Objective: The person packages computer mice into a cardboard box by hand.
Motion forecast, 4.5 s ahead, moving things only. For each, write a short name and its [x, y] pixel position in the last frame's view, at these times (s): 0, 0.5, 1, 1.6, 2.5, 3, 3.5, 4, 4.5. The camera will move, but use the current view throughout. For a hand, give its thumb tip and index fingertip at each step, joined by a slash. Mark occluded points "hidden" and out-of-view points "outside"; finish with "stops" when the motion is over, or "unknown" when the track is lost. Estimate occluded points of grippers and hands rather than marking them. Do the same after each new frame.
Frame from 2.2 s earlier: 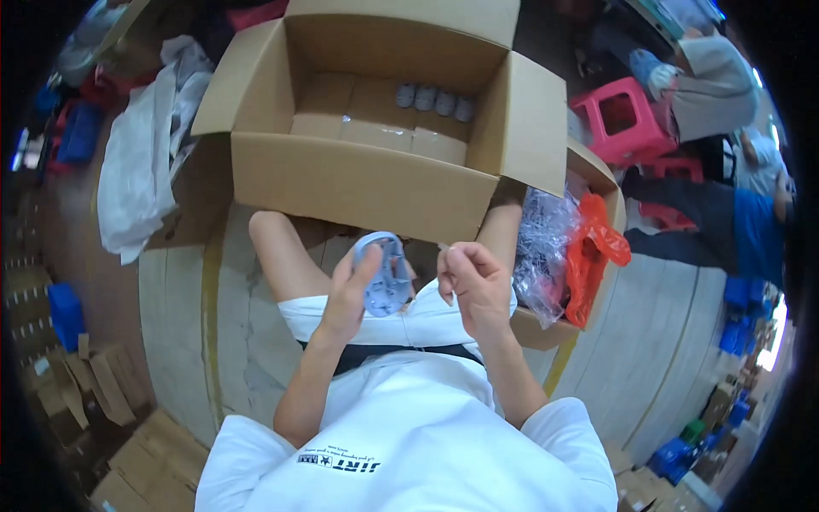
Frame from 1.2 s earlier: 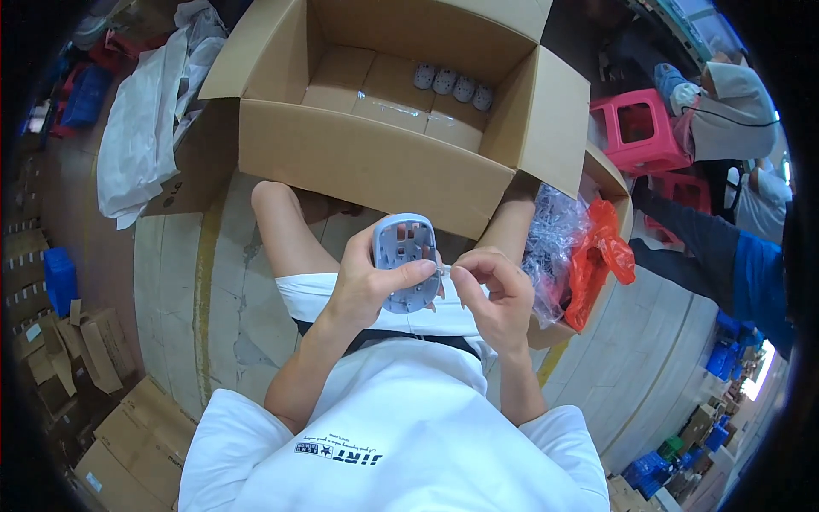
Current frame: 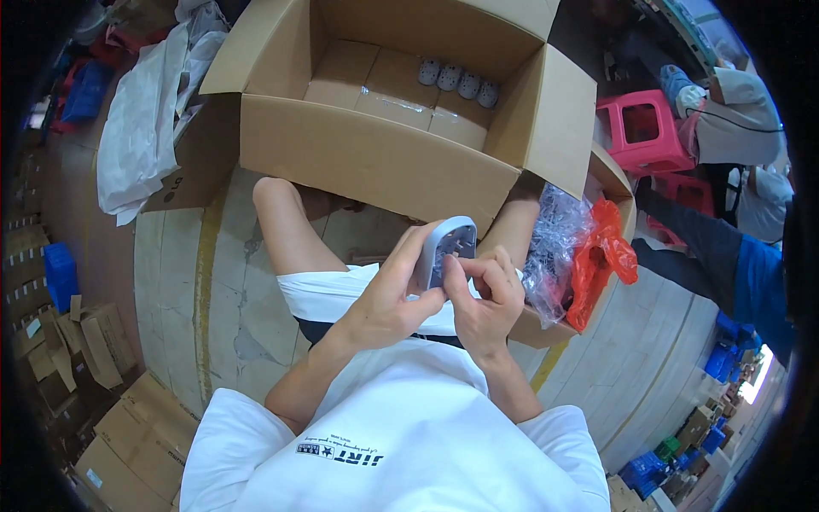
light blue mouse shell: [445, 256] [442, 258] [444, 264] [449, 262] [447, 265] [446, 270] [462, 269] [471, 271] [435, 253]
left hand: [436, 292]/[453, 232] [430, 263]/[430, 222] [432, 272]/[438, 229] [436, 274]/[441, 232] [433, 274]/[438, 234] [434, 277]/[439, 236] [452, 274]/[458, 234] [456, 259]/[466, 229] [438, 240]/[439, 228]
right hand: [447, 266]/[452, 269] [468, 258]/[473, 247] [451, 269]/[450, 252] [457, 269]/[455, 249] [452, 267]/[448, 246] [451, 274]/[448, 258] [472, 271]/[464, 255] [500, 262]/[477, 252] [544, 266]/[542, 265]

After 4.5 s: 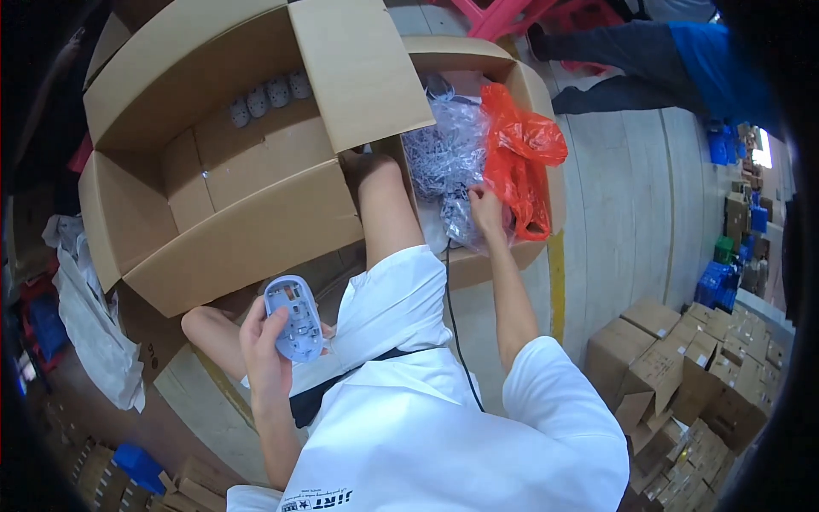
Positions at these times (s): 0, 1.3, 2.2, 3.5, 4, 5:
light blue mouse shell: [294, 319] [293, 321] [303, 326] [303, 285] [307, 285] [301, 304]
left hand: [284, 310]/[287, 289] [288, 316]/[284, 293] [325, 366]/[290, 293] [311, 291]/[299, 260] [315, 289]/[303, 259] [310, 310]/[292, 273]
right hand: [471, 193]/[469, 192] [472, 192]/[473, 191] [316, 308]/[313, 312] [439, 153]/[441, 151] [436, 157]/[440, 157] [401, 212]/[391, 196]

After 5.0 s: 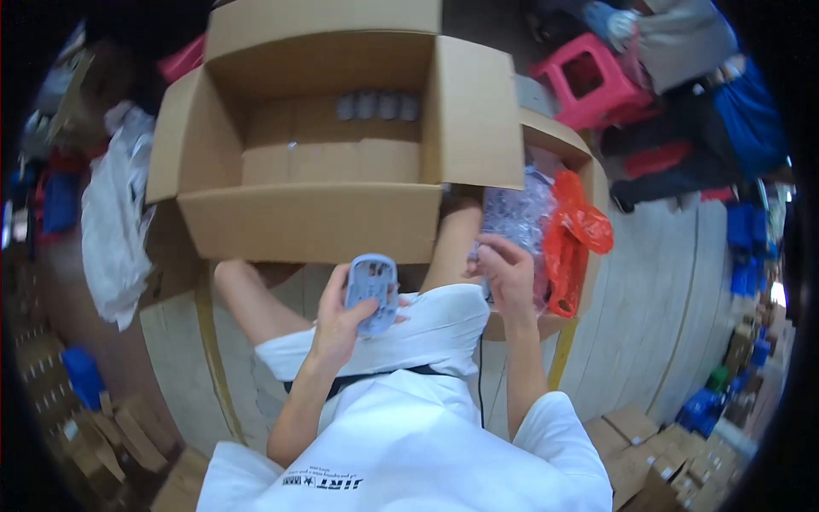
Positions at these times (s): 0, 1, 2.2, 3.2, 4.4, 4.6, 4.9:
light blue mouse shell: [371, 294] [287, 326] [292, 333] [297, 324] [322, 321] [316, 320] [314, 313]
small gray side button piece: [475, 252] [346, 300] [356, 303] [353, 293] [363, 292] [356, 290] [358, 286]
left hand: [379, 303]/[372, 265] [336, 304]/[322, 283] [340, 300]/[328, 283] [341, 299]/[335, 279] [353, 304]/[352, 282] [353, 305]/[352, 282] [328, 287]/[350, 271]
right hand: [481, 251]/[476, 235] [350, 308]/[360, 307] [364, 313]/[368, 313] [364, 297]/[364, 294] [370, 297]/[365, 309] [368, 292]/[362, 306] [373, 294]/[366, 313]

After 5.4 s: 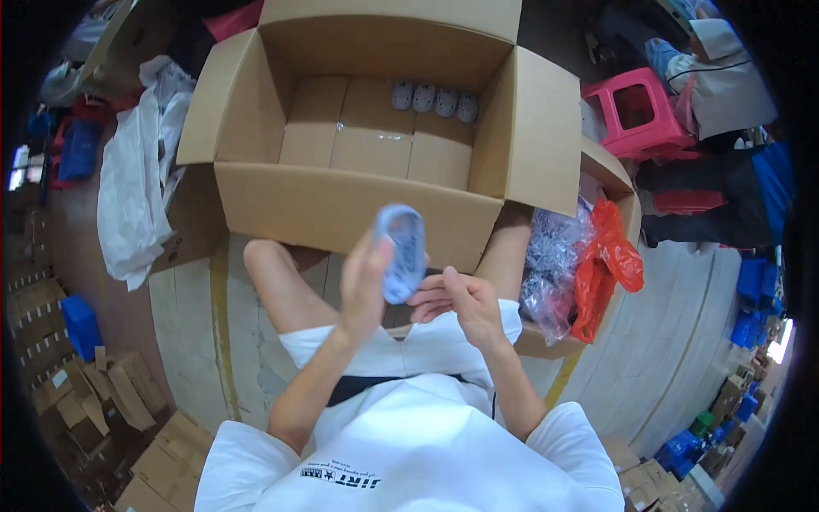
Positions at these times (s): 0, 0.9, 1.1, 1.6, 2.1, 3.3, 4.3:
light blue mouse shell: [399, 253] [381, 94] stops
light blue mouse shell: hidden hidden hidden hidden hidden [495, 275] [468, 286]
left hand: [379, 231]/[399, 217] [373, 112]/[358, 104] [367, 111]/[355, 116] [472, 132]/[453, 162] [626, 287]/[593, 322] [508, 268]/[507, 265] [456, 258]/[491, 277]
right hand: [445, 273]/[426, 288] [509, 269]/[505, 275] [502, 266]/[502, 273] [601, 283]/[599, 281] [583, 250]/[581, 246] [611, 272]/[614, 265] [601, 255]/[596, 251]

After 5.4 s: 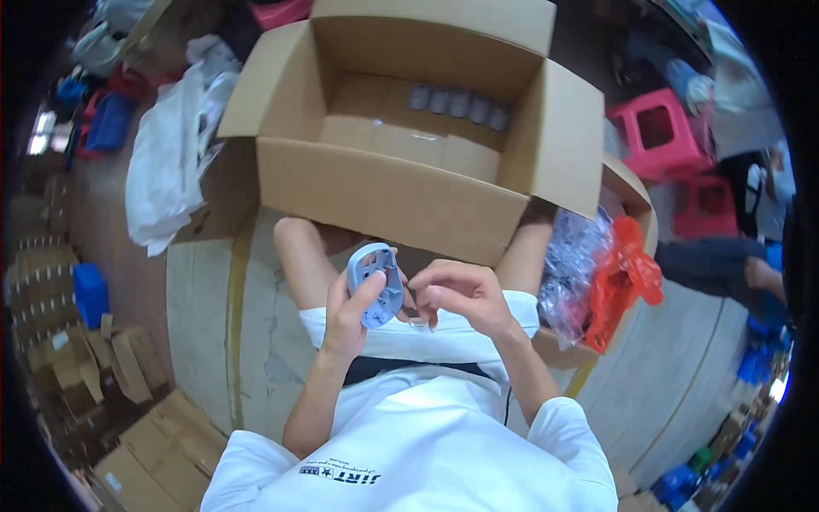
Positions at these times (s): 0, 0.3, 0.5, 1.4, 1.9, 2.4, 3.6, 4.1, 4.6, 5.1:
light blue mouse shell: [375, 285] [339, 290] [351, 287] [395, 289] [400, 289] [399, 283] [432, 279] [424, 285] stops
small clear plastic insert: hidden [376, 289] [381, 287] [424, 299] [432, 298] [444, 286] [434, 288] hidden hidden hidden
left hand: [381, 280]/[392, 253] [360, 299]/[355, 263] [368, 296]/[365, 266] [414, 295]/[409, 268] [422, 298]/[413, 268] [404, 279]/[403, 247] [428, 318]/[427, 257] [416, 292]/[412, 259] stops
right hand: [433, 291]/[419, 281] [388, 290]/[376, 280] [403, 283]/[390, 269] [432, 308]/[430, 294] [440, 303]/[441, 291] [458, 292]/[450, 290] [434, 297]/[440, 295] [436, 297]/[443, 290] [432, 286]/[433, 265] [431, 290]/[430, 268]

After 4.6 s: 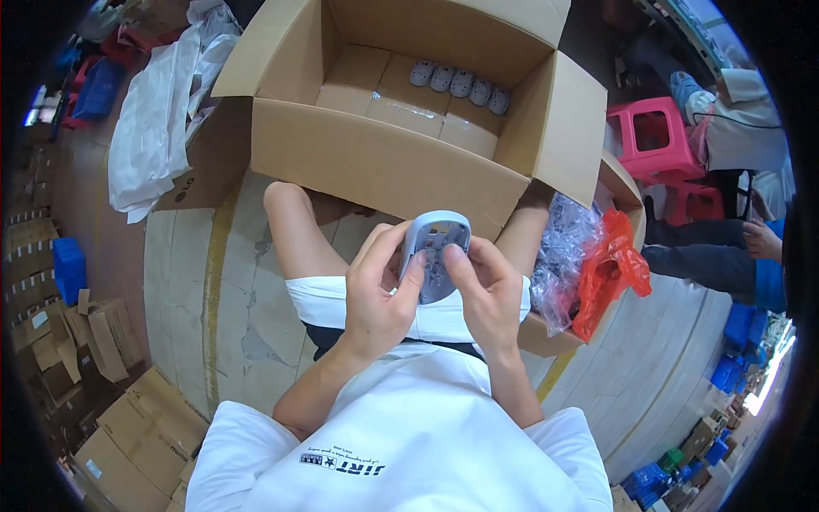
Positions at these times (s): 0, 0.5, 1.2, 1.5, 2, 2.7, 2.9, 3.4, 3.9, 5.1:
light blue mouse shell: [434, 256] [436, 262] [440, 264] [444, 266] [456, 260] [469, 239] [474, 237] [470, 243] [479, 248] [448, 263]
small gray side button piece: hidden hidden hidden hidden hidden hidden hidden [558, 245] [538, 252] [468, 262]
left hand: [423, 260]/[424, 227] [422, 265]/[421, 229] [429, 270]/[428, 229] [433, 273]/[433, 235] [444, 273]/[449, 229] [469, 238]/[466, 211] [475, 236]/[474, 209] [471, 240]/[470, 217] [471, 250]/[476, 220] [459, 271]/[446, 236]
right hand: [442, 259]/[442, 237] [440, 263]/[438, 240] [443, 271]/[449, 233] [445, 274]/[451, 237] [459, 265]/[467, 234] [556, 235]/[557, 229] [549, 234]/[549, 231] [564, 238]/[563, 239] [543, 252]/[543, 241] [473, 274]/[481, 279]

